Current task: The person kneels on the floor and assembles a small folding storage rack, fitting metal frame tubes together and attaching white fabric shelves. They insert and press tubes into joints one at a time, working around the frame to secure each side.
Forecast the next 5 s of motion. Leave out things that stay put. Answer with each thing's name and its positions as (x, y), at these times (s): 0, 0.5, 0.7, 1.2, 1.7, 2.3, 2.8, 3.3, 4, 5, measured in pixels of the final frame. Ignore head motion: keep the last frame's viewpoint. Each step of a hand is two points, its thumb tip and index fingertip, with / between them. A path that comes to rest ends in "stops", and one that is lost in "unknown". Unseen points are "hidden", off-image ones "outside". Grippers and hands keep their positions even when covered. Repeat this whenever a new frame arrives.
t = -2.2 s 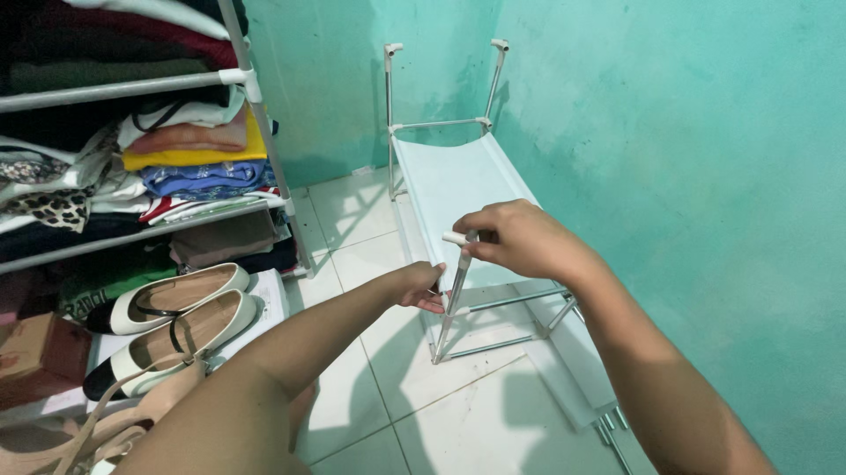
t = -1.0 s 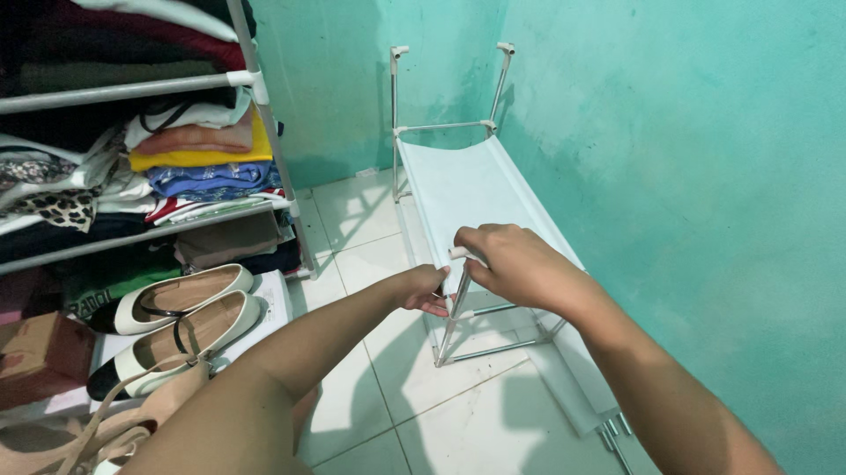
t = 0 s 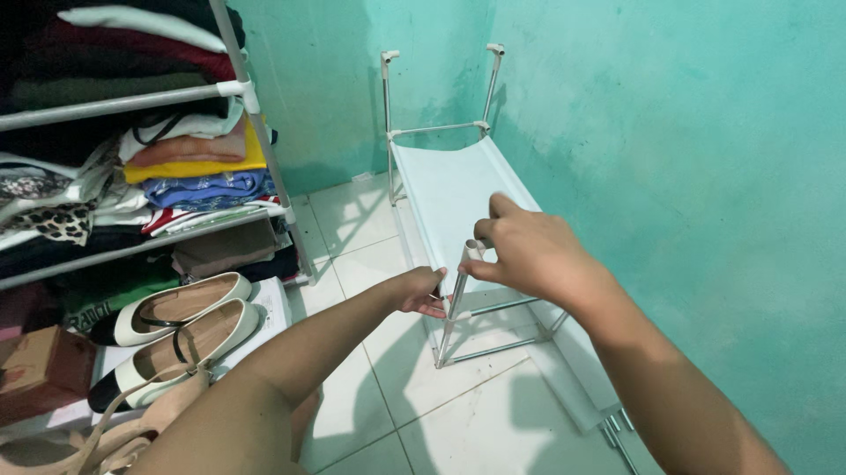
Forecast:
metal tube with white connector: (461, 282) (472, 266) (478, 258) (498, 241) (527, 200) (527, 186) (569, 147) (602, 117) outside hidden
metal rack with white fabric shelf: (467, 211) (473, 196) (477, 190) (483, 175) (495, 146) (487, 137) (510, 117) (537, 94) (563, 37) outside
left hand: (450, 266)/(455, 286) (456, 255)/(460, 277) (458, 251)/(464, 275) (464, 241)/(469, 265) (472, 228)/(480, 255) (474, 218)/(482, 246) (488, 205)/(496, 234) (501, 186)/(505, 223) (518, 150)/(523, 194) (553, 104)/(563, 162)
right hand: (469, 271)/(482, 242) (484, 243)/(480, 225) (489, 238)/(497, 215) (534, 201)/(496, 187) (554, 123)/(514, 109) (538, 143)/(507, 121) (569, 28)/(559, 63) (610, 35)/(623, 13) outside unknown

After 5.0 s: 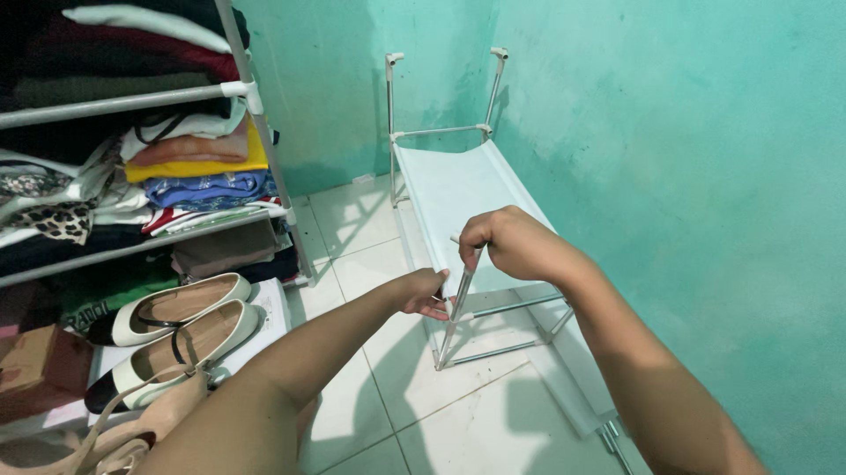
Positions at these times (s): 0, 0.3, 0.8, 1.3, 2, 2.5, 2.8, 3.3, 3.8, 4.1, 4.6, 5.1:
metal tube with white connector: (464, 284) (469, 275) (511, 238) (542, 200) (546, 169) (582, 116) (614, 91) (676, 28) (699, 25) outside outside hidden
metal rack with white fabric shelf: (469, 212) (463, 208) (492, 173) (501, 147) (504, 135) (511, 119) (521, 110) (532, 86) (547, 58) (547, 50) (580, 2) outside
left hand: (451, 268)/(458, 287) (455, 263)/(461, 282) (469, 242)/(474, 263) (476, 225)/(487, 248) (473, 214)/(485, 239) (479, 206)/(487, 235) (487, 198)/(492, 228) (498, 183)/(505, 213) (514, 164)/(524, 199) (516, 156)/(528, 191) (543, 120)/(553, 163) outside/(624, 63)
right hand: (499, 251)/(469, 263) (477, 231)/(468, 227) (502, 196)/(516, 179) (568, 151)/(534, 176) (571, 130)/(526, 119) (669, 45)/(608, 77) (623, 11)/(635, 8) outside outside outside unknown

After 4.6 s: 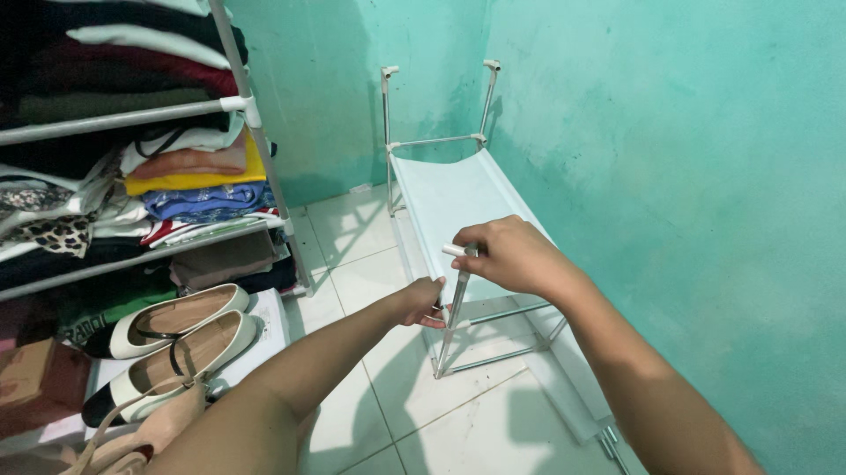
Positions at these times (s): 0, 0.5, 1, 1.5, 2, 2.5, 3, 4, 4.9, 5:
metal tube with white connector: (461, 286) (490, 253) (502, 227) (526, 247) (540, 209) (520, 202) (537, 174) (501, 226) (495, 238) (488, 250)
metal rack with white fabric shelf: (467, 220) (490, 180) (494, 155) (517, 164) (517, 144) (508, 141) (507, 134) (509, 156) (499, 165) (500, 170)
left hand: (447, 275)/(454, 292) (460, 252)/(467, 271) (467, 236)/(474, 258) (483, 241)/(491, 267) (482, 231)/(489, 259) (473, 225)/(477, 252) (473, 216)/(482, 243) (472, 233)/(476, 253) (464, 244)/(470, 262) (463, 241)/(467, 262)
right hand: (456, 264)/(459, 249) (523, 210)/(492, 211) (527, 111)/(531, 124) (588, 178)/(551, 168) (652, 85)/(584, 96) (586, 94)/(608, 76) (645, 21)/outside (509, 137)/(538, 139) (526, 175)/(494, 147) (492, 196)/(480, 140)

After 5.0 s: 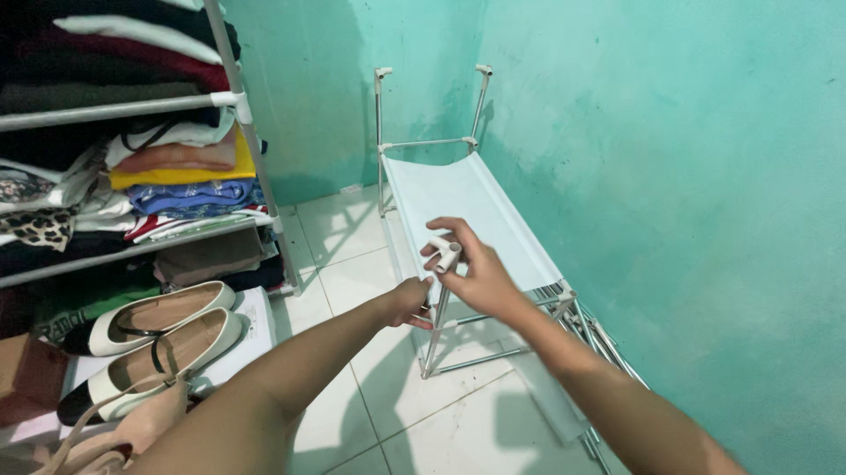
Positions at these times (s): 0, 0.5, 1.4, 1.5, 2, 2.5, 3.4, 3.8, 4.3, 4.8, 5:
metal rack with white fabric shelf: (460, 222) (457, 218) (445, 238) (444, 238) (447, 245) (453, 241) (456, 235) (451, 234) (448, 236) (453, 238) (446, 237)
left hand: (432, 276)/(436, 290) (430, 272)/(437, 287) (424, 280)/(419, 301) (425, 297)/(412, 306) (429, 293)/(454, 249) (440, 282)/(449, 267) (444, 273)/(468, 260) (468, 285)/(482, 264) (457, 289)/(460, 235) (435, 276)/(441, 300) (424, 280)/(443, 303)
right hand: (438, 270)/(432, 237) (430, 285)/(452, 296) (441, 314)/(444, 317) (459, 316)/(457, 318) (457, 316)/(456, 316) (451, 322)/(453, 317) (464, 319)/(466, 314) (465, 322)/(471, 318) (464, 309)/(464, 308) (452, 229)/(471, 240) (428, 252)/(460, 254)

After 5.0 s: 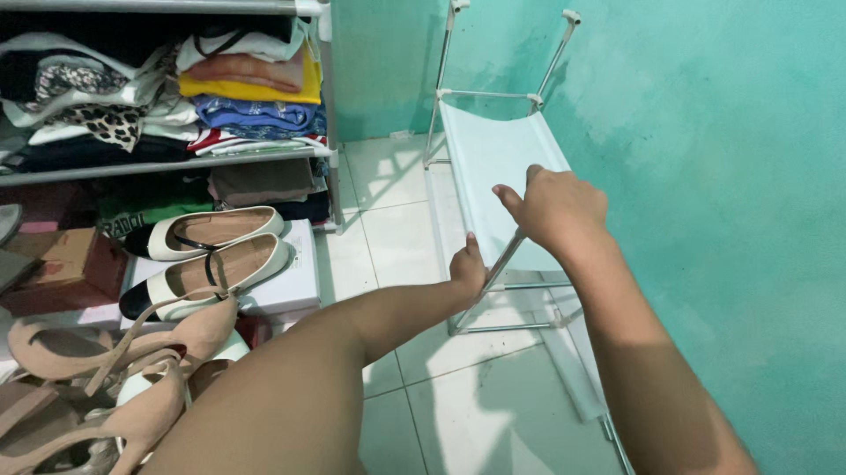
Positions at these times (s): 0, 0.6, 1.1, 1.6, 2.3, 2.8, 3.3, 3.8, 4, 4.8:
metal tube with white connector: (504, 259) (506, 257) (503, 255) (489, 256) (479, 263) (500, 259) (483, 249) (472, 249) (464, 247) (455, 249)
left hand: (472, 232)/(488, 263) (471, 233)/(484, 264) (472, 232)/(482, 263) (481, 240)/(459, 266) (461, 232)/(469, 227) (475, 241)/(480, 236) (463, 236)/(447, 223) (453, 220)/(465, 250) (453, 217)/(454, 246) (448, 215)/(449, 246)
right hand: (495, 191)/(533, 203) (515, 215)/(544, 219) (504, 198)/(520, 191) (509, 235)/(492, 219) (466, 222)/(530, 252) (550, 222)/(539, 214) (493, 224)/(514, 213) (471, 231)/(489, 225) (462, 225)/(482, 220) (516, 203)/(473, 204)

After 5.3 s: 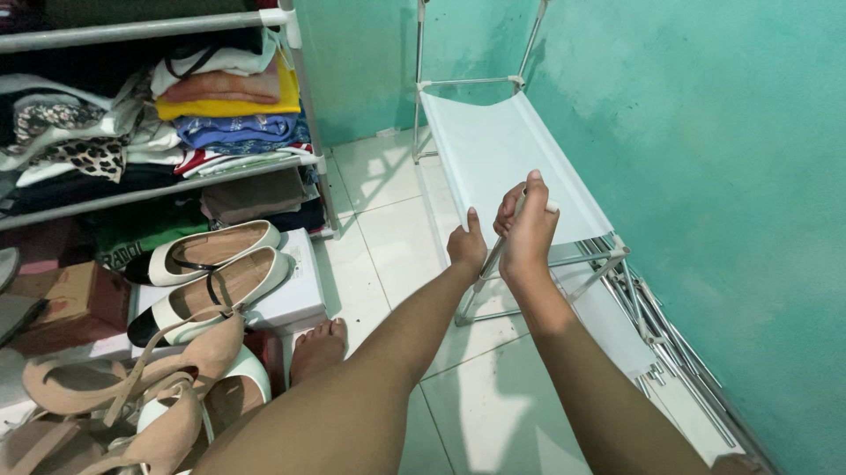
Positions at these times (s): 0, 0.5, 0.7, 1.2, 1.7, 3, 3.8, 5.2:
metal tube with white connector: (500, 245) (496, 236) (493, 225) (482, 235) (476, 221) (636, 165) (624, 265) hidden
metal rack with white fabric shelf: (508, 173) (504, 168) (502, 171) (501, 171) (496, 171) (492, 179) (472, 181) (462, 140)
left hand: (472, 207)/(474, 234) (470, 205)/(468, 231) (468, 205)/(466, 236) (470, 209)/(465, 228) (468, 206)/(470, 233) (461, 199)/(437, 217) (423, 199)/(409, 199) (401, 158)/(400, 159)
right hand: (538, 173)/(517, 209) (515, 157)/(515, 207) (527, 178)/(496, 196) (492, 163)/(491, 206) (492, 183)/(495, 188) (682, 90)/(638, 87) (648, 266)/(648, 254) (527, 238)/(532, 222)

